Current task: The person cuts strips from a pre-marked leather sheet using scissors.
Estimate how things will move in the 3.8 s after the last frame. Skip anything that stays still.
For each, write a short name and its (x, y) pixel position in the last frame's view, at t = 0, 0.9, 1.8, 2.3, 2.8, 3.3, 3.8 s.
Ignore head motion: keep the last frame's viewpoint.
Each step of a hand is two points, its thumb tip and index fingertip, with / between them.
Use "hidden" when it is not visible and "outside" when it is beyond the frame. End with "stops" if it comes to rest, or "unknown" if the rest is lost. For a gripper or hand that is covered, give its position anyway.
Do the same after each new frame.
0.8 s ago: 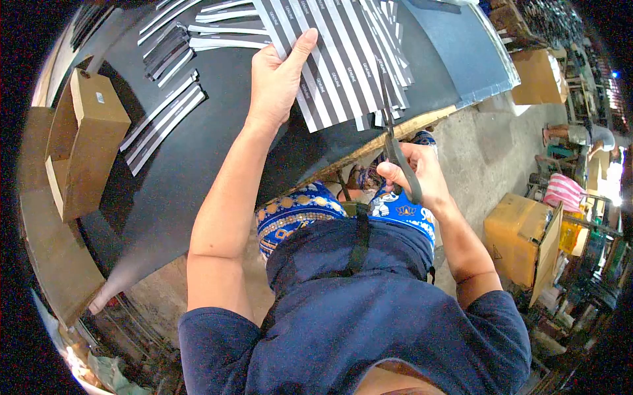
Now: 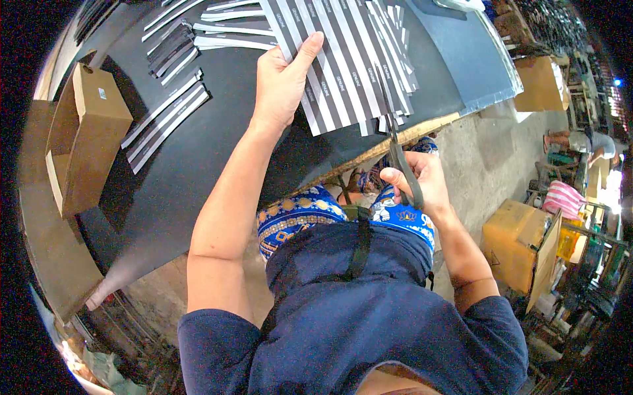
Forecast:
black and white striped leather sheet: (329, 53) (325, 49) (344, 56) stops
large black scissors: (394, 141) (392, 136) (400, 123) (403, 118) stops
left hand: (322, 38)/(323, 40) (317, 37)/(322, 41) (339, 45)/(342, 51) (337, 43)/(342, 49) stops
right hand: (380, 171)/(387, 177) (380, 170)/(391, 178) (381, 146)/(388, 154) (383, 138)/(388, 147) (383, 135)/(390, 148) (383, 135)/(392, 151) (383, 134)/(395, 152)

